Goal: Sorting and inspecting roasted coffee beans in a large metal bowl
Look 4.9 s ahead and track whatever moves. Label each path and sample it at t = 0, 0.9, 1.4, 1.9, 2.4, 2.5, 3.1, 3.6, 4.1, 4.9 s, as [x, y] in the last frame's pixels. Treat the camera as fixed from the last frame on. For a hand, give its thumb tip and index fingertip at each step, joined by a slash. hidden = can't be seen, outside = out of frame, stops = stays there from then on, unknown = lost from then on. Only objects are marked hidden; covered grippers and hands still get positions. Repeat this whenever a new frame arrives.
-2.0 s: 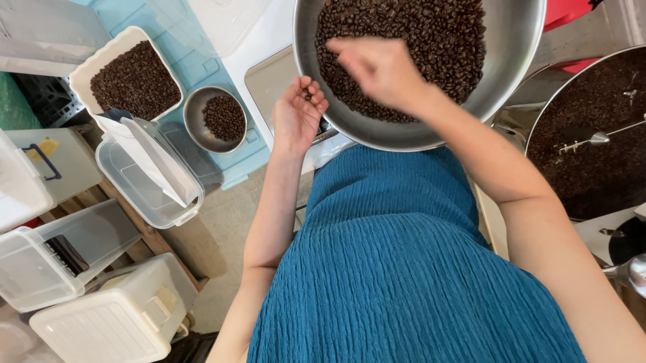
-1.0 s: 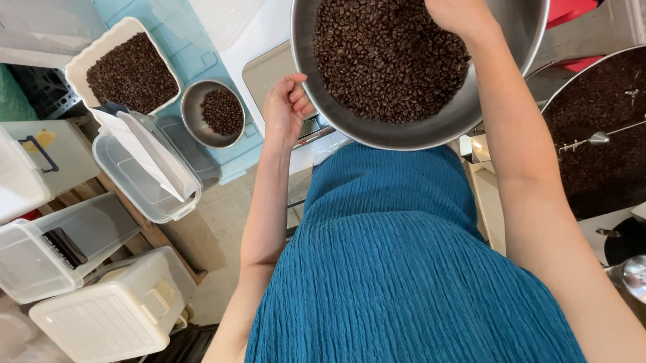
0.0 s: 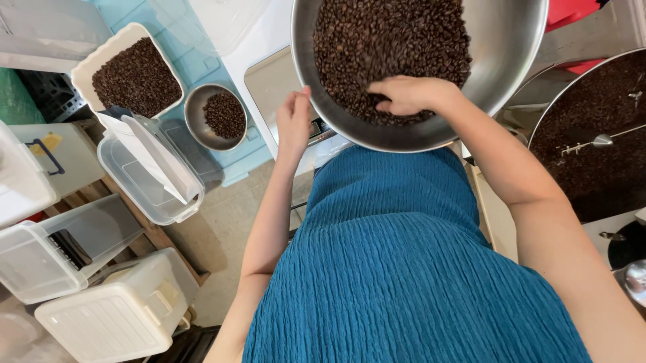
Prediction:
pile of roasted coffee beans: [390, 52] [392, 35] [390, 31] [388, 41] [387, 47] [385, 48] [381, 50] [380, 47] [378, 40] [374, 55]
left hand: [306, 92]/[306, 110] [317, 97]/[321, 111] [295, 77]/[322, 68] [291, 84]/[300, 71] [288, 96]/[298, 86] [290, 96]/[300, 89] [298, 95]/[307, 100] [309, 93]/[310, 108] [290, 60]/[294, 75] [281, 52]/[292, 65]
right hand: [378, 107]/[368, 89] [351, 22]/[349, 11] [334, 51]/[332, 53] unknown

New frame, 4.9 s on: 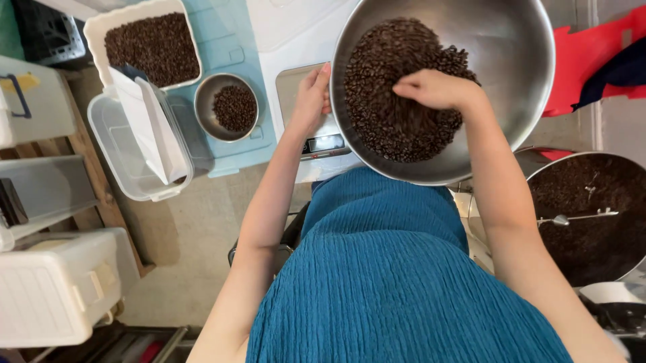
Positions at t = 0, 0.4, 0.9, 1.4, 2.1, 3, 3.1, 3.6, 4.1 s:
pile of roasted coffee beans: [406, 93] [408, 89] [408, 89] [408, 89] [425, 83] [422, 80] [426, 78] [426, 85] [421, 87]
left hand: [327, 65]/[331, 79] [241, 108]/[242, 105] [196, 92]/[201, 100] [319, 57]/[331, 39] [438, 40]/[403, 43] [419, 52]/[397, 68] [438, 43]/[420, 61] [389, 23]/[374, 37] [402, 66]/[385, 84]
right hand: [395, 85]/[396, 90] [411, 91]/[407, 88] [428, 102]/[426, 96] [481, 99]/[480, 82] [465, 34]/[467, 42] [441, 68]/[431, 84] [439, 56]/[421, 74] [503, 63]/[491, 56] [438, 105]/[435, 114]

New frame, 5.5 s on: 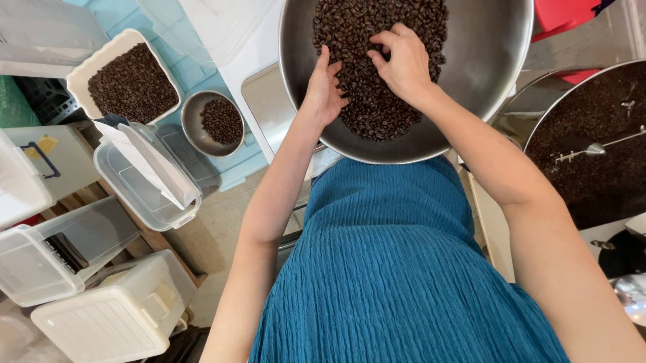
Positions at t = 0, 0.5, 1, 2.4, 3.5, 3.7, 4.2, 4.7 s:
pile of roasted coffee beans: [378, 58] [379, 42] [377, 39] [377, 39] [385, 48] [382, 48] [379, 54] [380, 61]
left hand: [323, 47]/[342, 62] [344, 33]/[343, 43] [364, 65]/[369, 60] [194, 127]/[190, 133] [358, 20]/[349, 38] [365, 2]/[361, 8] outside/[332, 12] [343, 7]/[343, 18]
right hand: [370, 52]/[372, 41] [367, 46]/[371, 44] [367, 67]/[365, 65] [353, 81]/[349, 67] [399, 41]/[417, 41] [387, 20]/[395, 17] outside/[408, 5] [404, 22]/[407, 21]

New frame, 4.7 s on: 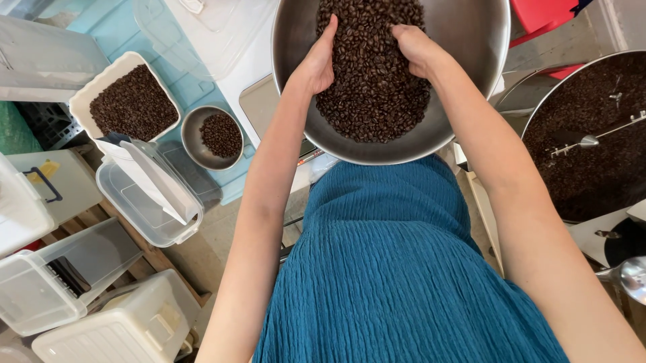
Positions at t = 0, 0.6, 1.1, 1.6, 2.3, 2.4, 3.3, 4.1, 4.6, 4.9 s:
pile of roasted coffee beans: [372, 66] [370, 66] [372, 63] [374, 56] [376, 54] [375, 52] [373, 55] stops
left hand: [334, 15]/[335, 28] [337, 26]/[335, 37] [343, 37]/[344, 42] [347, 65]/[359, 59] [350, 86]/[360, 73] [346, 89]/[356, 74] [331, 88]/[341, 70] [330, 77]/[334, 62] stops
right hand: [393, 27]/[396, 27] [375, 76]/[372, 68] [371, 80]/[373, 76] [369, 67]/[369, 62] [381, 44]/[389, 23] [363, 56]/[367, 34] [392, 91]/[384, 77] [389, 16]/[391, 13] [385, 17]/[391, 12] [383, 18]/[383, 22]

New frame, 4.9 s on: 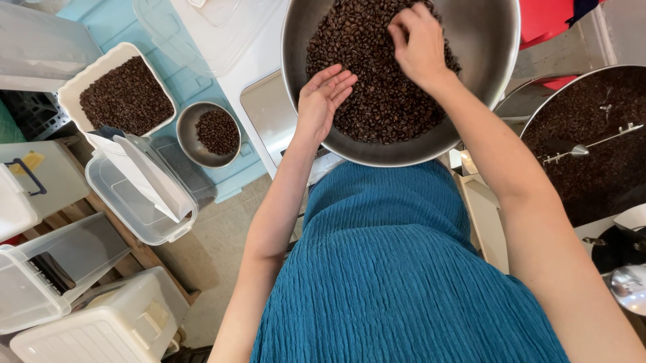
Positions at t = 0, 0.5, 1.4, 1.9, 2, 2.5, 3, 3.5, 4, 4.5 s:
small handful of coffee beans: hidden hidden [343, 102] [344, 106] hidden hidden hidden hidden [331, 81] [294, 90]
left hand: [335, 81]/[342, 68] [340, 89]/[356, 85] [338, 87]/[356, 85] [343, 94]/[356, 84] [345, 97]/[356, 84] [326, 91]/[336, 76] [306, 90]/[314, 75] [307, 88]/[318, 75] [321, 60]/[344, 57] [289, 78]/[303, 64]
right hand: [392, 27]/[392, 30] [370, 50]/[365, 52] [352, 93]/[348, 91] [397, 35]/[385, 34] [399, 31]/[386, 25] [353, 115]/[354, 102] [371, 68]/[368, 62] [357, 46]/[356, 42] [365, 48]/[352, 34] [419, 146]/[408, 140]

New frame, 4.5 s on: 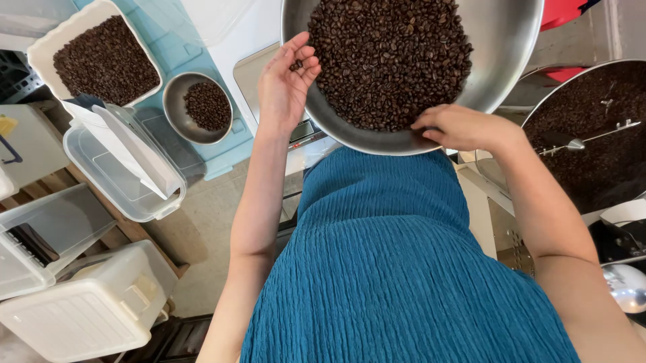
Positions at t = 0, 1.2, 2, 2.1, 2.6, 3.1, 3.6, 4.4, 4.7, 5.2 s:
pile of roasted coffee beans: [388, 58] [378, 44] [374, 42] [374, 39] [372, 38] [369, 46] stops
small handful of coffee beans: [296, 66] [287, 73] [287, 70] [287, 72] [290, 71] [310, 72] [333, 68] [316, 52] [292, 51] [292, 55]
left hand: [291, 52]/[307, 36] [288, 57]/[301, 40] [284, 53]/[298, 42] [285, 53]/[298, 43] [286, 55]/[301, 44] [307, 55]/[325, 42] [325, 49]/[346, 43] [303, 33]/[319, 24] [284, 35]/[295, 18] [284, 37]/[299, 20]
right hand: [424, 134]/[413, 127] [392, 42]/[401, 29] [353, 5]/outside [342, 6]/outside [349, 6]/[352, 5] [360, 11]/[360, 18] outside outside [379, 34]/[371, 34] [364, 46]/[362, 47]

